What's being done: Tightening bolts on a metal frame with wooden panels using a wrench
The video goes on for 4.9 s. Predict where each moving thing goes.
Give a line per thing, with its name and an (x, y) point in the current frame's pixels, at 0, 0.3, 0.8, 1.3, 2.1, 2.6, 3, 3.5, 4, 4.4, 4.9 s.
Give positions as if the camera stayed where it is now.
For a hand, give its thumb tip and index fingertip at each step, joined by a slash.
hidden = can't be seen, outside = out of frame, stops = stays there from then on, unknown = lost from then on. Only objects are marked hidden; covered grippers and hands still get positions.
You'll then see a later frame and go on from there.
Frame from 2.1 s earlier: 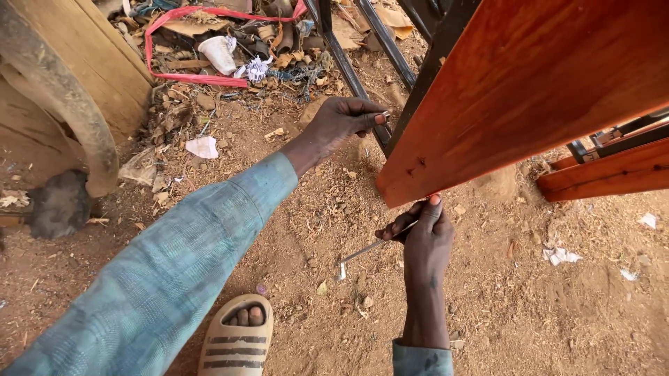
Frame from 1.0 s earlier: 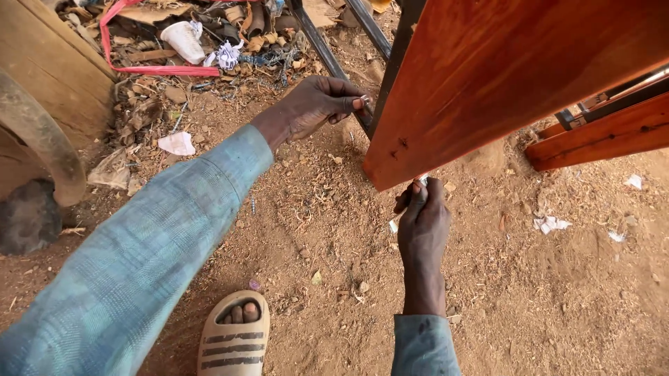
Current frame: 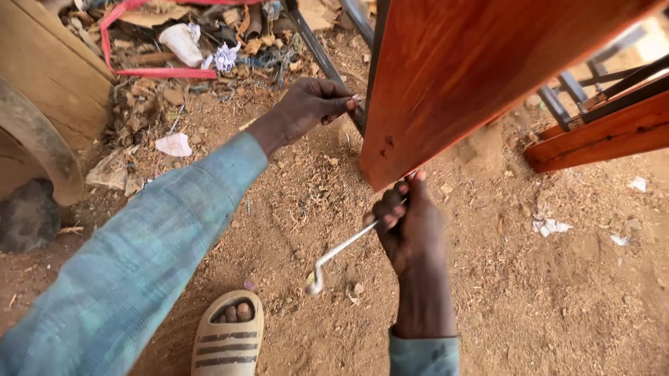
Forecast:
offset ring wrench: (362, 233) (388, 233) (385, 205) (360, 225) (399, 204) (362, 221) (358, 228) (356, 235) (357, 230) (358, 235) (358, 228)
right hand: (421, 174)/(400, 188) (430, 187)/(404, 199) (408, 178)/(388, 192) (417, 173)/(393, 194) (405, 187)/(396, 196) (414, 174)/(389, 193) (420, 170)/(392, 192) (418, 177)/(386, 195) (421, 173)/(394, 189) (420, 181)/(396, 192) (418, 175)/(391, 197)

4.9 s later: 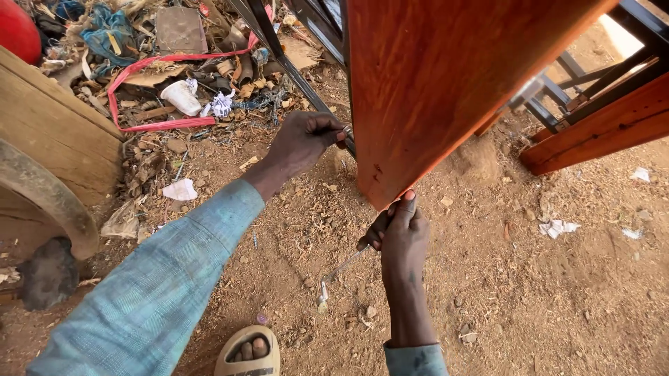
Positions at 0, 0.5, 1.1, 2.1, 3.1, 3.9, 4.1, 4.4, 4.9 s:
offset ring wrench: (362, 251) (391, 221) (371, 253) (405, 205) (373, 240) (382, 259) (371, 248) (373, 259) (410, 200)
metal ring spanner: (328, 133) (324, 135) (322, 133) (326, 133) (332, 128) (324, 128) (324, 129) (328, 129) (332, 115)
right hand: (413, 194)/(390, 217) (405, 202)/(394, 212) (414, 193)/(387, 216) (406, 200)/(401, 213) (414, 192)/(387, 215) (427, 211)/(395, 223) (420, 193)/(390, 211) (415, 189)/(398, 209) (403, 200)/(406, 206)

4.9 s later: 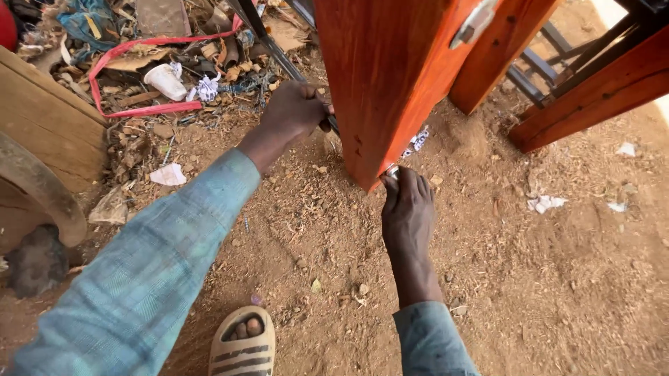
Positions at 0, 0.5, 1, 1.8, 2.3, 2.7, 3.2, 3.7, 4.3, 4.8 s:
offset ring wrench: (395, 180) (356, 236) (416, 174) (356, 222) (371, 207) stops
metal ring spanner: (317, 97) (316, 97) (315, 98) (285, 162) (293, 155) (309, 167) (316, 176) (327, 173) (322, 170) (322, 167)
left hand: (320, 111)/(324, 119) (326, 109)/(327, 118) (328, 109)/(326, 118) (333, 107)/(335, 115) (330, 110)/(322, 109) (329, 104)/(324, 105) (330, 112)/(322, 115) (327, 116)/(322, 114) stops
right hand: (388, 180)/(392, 186) (401, 165)/(380, 189) (386, 179)/(393, 184) (393, 170)/(375, 191) (386, 177)/(370, 196) stops

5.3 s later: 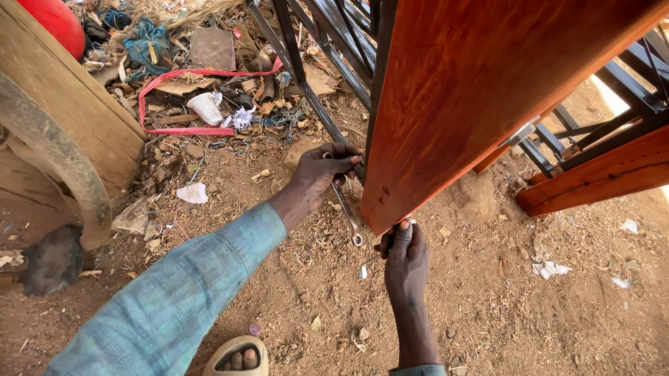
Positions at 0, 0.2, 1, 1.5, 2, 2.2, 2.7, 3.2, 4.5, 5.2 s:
metal ring spanner: (342, 201) (349, 202) (347, 202) (347, 212) (346, 213) (342, 215) (351, 209) (298, 219) (314, 177) (331, 162)
left hand: (359, 160)/(356, 152) (356, 161)/(355, 152) (356, 159)/(353, 154) (360, 153)/(355, 157) (360, 155)/(361, 158) (360, 153)/(359, 158) (361, 154)/(358, 158) (335, 173)/(329, 170) (331, 179)/(328, 153) (351, 167)/(358, 156)

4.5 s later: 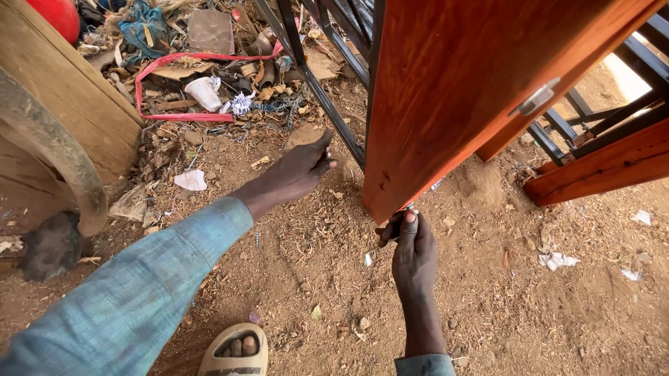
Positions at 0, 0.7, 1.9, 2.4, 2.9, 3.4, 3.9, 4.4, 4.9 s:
offset ring wrench: (388, 238) (387, 240) (391, 235) (377, 246) (373, 261) (398, 238) (358, 255) (394, 241) (385, 270)
metal ring spanner: (314, 164) (332, 149) (336, 149) (334, 152) (321, 155) (330, 154) (316, 159) stops
left hand: (331, 166)/(329, 139) (352, 153)/(359, 143) (348, 152)/(361, 140) (350, 149)/(362, 140) (354, 148)/(365, 152) (347, 151)/(366, 144) (351, 149)/(365, 150) (348, 150)/(362, 151) (350, 151)/(361, 155)
right hand: (414, 213)/(390, 221) (413, 213)/(389, 221) (410, 209)/(394, 221) (416, 207)/(389, 225) (423, 206)/(406, 222) (412, 217)/(403, 223) (419, 206)/(399, 221) (406, 219)/(398, 228) (417, 206)/(408, 225)

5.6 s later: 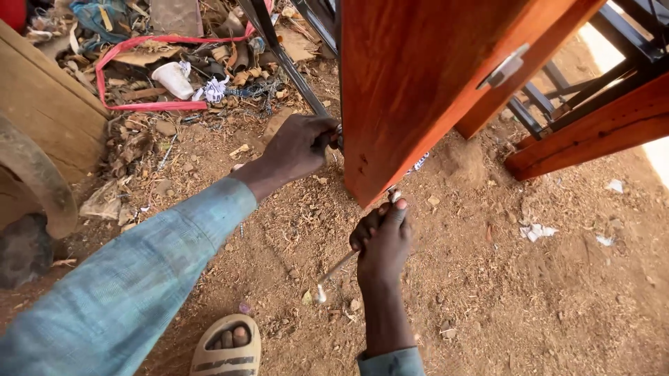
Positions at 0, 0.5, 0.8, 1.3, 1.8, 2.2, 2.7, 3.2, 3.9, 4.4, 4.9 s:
offset ring wrench: (353, 252) (353, 244) (397, 236) (349, 234) (353, 245) (344, 248) (396, 240) (352, 237) (363, 234) (385, 218) (371, 212)
metal ring spanner: (295, 147) (295, 145) (302, 138) (302, 139) (302, 140) (303, 140) stops
left hand: (334, 133)/(345, 136) (334, 131)/(345, 135) (332, 129)/(342, 133) (332, 131)/(342, 134) (334, 130)/(344, 133) (330, 131)/(342, 133) (329, 130)/(342, 131) (332, 127)/(343, 127) (331, 127)/(343, 127) (330, 127)/(342, 126) (328, 126)/(340, 123)
right hand: (409, 203)/(383, 212) (421, 210)/(394, 215) (431, 222)/(412, 225) (405, 191)/(381, 200) (403, 201)/(371, 217) (394, 204)/(364, 212) (406, 219)/(417, 204) (355, 221)/(385, 196) (371, 215)/(387, 195) (403, 196)/(387, 196) (387, 193)/(377, 201)

